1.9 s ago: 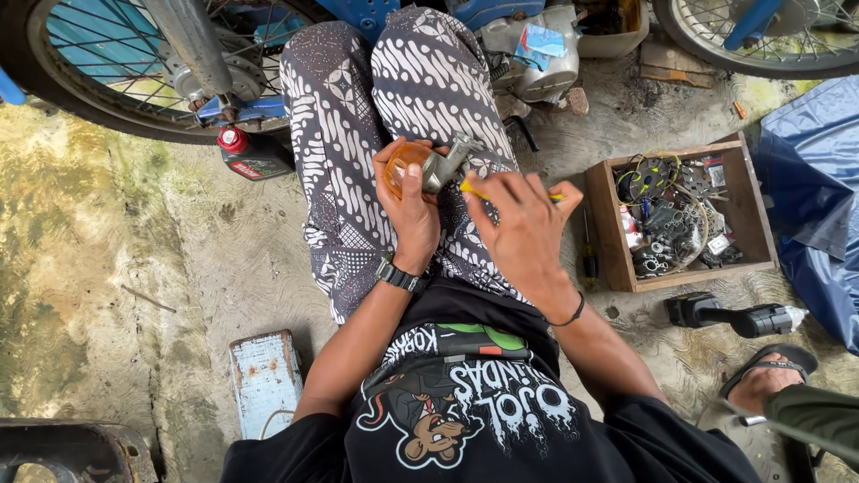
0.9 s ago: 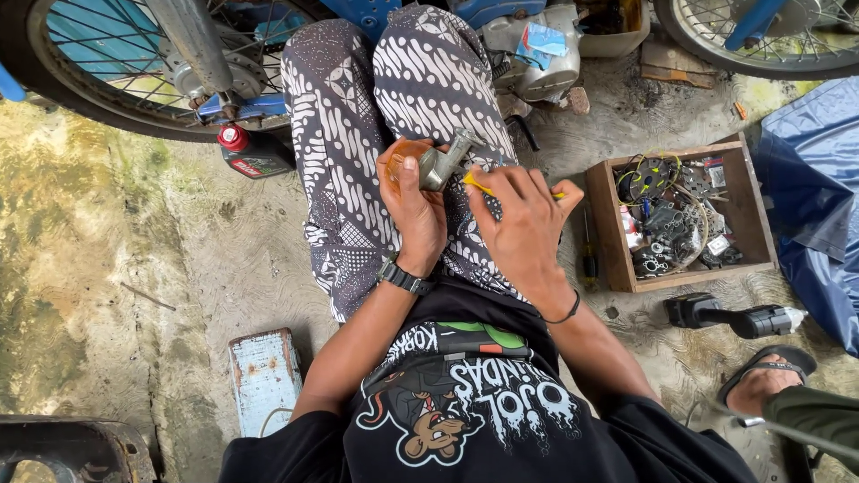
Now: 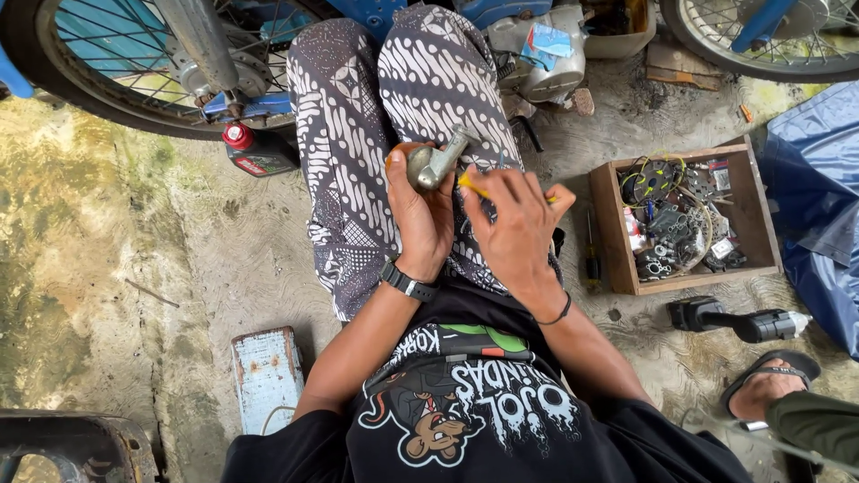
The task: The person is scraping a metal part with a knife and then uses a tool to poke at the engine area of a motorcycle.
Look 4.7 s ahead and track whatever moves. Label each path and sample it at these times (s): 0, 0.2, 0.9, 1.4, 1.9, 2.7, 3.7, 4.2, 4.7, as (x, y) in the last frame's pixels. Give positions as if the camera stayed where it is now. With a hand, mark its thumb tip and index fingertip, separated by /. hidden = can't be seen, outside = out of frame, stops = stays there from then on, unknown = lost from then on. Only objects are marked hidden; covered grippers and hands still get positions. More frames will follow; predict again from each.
yellow utility knife: (501, 192) (500, 191) (491, 190) (488, 192) (495, 181) (496, 182) (507, 177) (512, 174) (516, 168)
left hand: (392, 150)/(410, 151) (388, 149)/(406, 152) (385, 144)/(409, 152) (382, 146)/(402, 154) (379, 151)/(400, 157) (383, 150)/(402, 151) (395, 158)/(400, 155) (409, 162)/(399, 146) (421, 166)/(401, 149)
right hand: (463, 185)/(469, 180) (463, 185)/(468, 179) (452, 187)/(459, 185) (449, 190)/(456, 188) (455, 177)/(464, 175) (458, 179)/(465, 177) (470, 176)/(475, 173) (473, 173)/(479, 170) (471, 161)/(482, 163)

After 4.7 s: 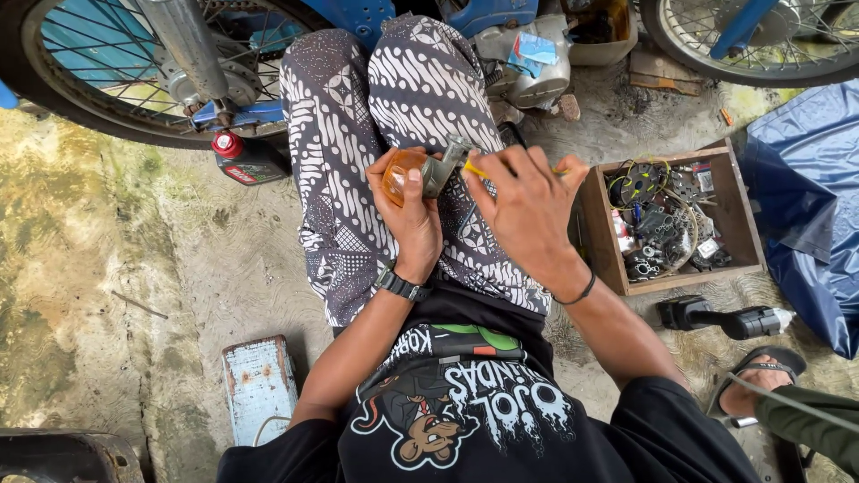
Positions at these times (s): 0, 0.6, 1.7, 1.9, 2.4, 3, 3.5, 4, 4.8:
yellow utility knife: (509, 170) (512, 171) (522, 162) (526, 156) (522, 160) (513, 173) (511, 172) (515, 168) (518, 177)
left hand: (415, 170)/(395, 153) (422, 172)/(397, 154) (427, 175)/(401, 155) (427, 175)/(400, 156) (427, 175)/(399, 157) (426, 174)/(399, 155) (426, 175)/(397, 156) (434, 177)/(403, 156) (435, 180)/(404, 160)

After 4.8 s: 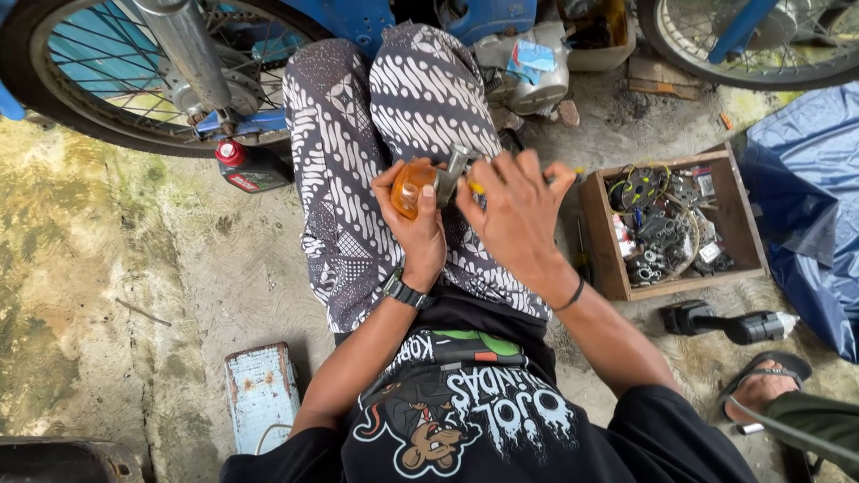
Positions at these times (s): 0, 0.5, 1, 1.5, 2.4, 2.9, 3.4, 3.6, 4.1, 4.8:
yellow utility knife: (515, 181) (512, 184) (511, 181) (515, 175) (510, 171) (505, 175) (505, 171) (510, 161) (506, 167) (508, 170)

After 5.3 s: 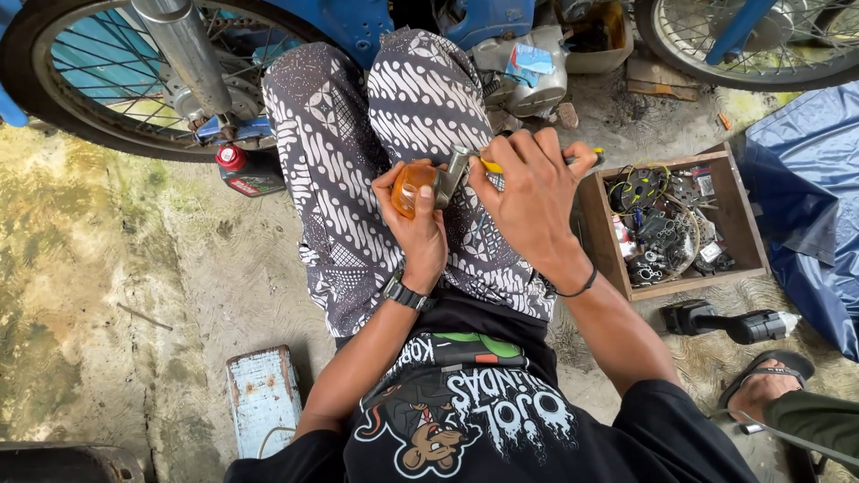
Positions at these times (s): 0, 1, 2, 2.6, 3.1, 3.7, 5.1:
yellow utility knife: (530, 161) (512, 180) stops
right hand: (477, 157)/(491, 163) (463, 181)/(472, 187) (466, 175)/(478, 182) (464, 172)/(478, 184) (464, 171)/(476, 181) (462, 175)/(477, 185) (459, 182)/(474, 193)

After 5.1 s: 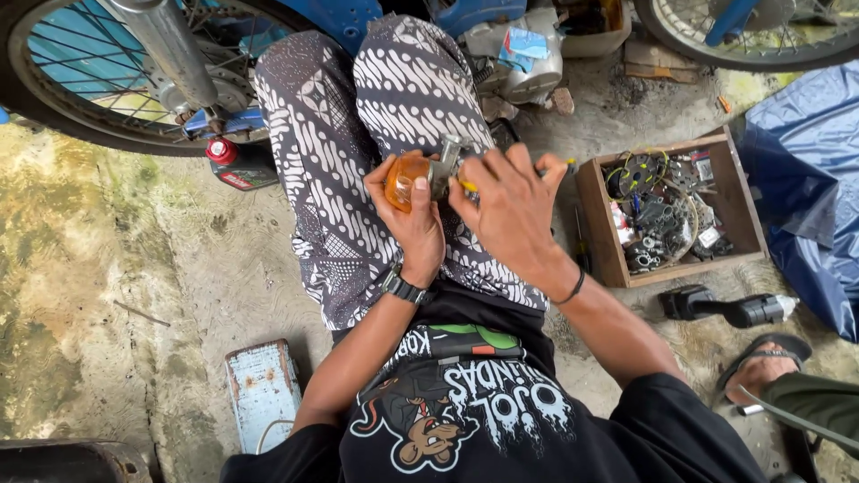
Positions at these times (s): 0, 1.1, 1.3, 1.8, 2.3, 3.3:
yellow utility knife: (506, 174) (508, 172) (519, 157) (517, 158) (516, 161) (507, 170)
right hand: (453, 175)/(468, 186) (456, 168)/(469, 179) (465, 151)/(479, 160) (462, 154)/(477, 162) (464, 153)/(478, 165) (452, 172)/(468, 177)

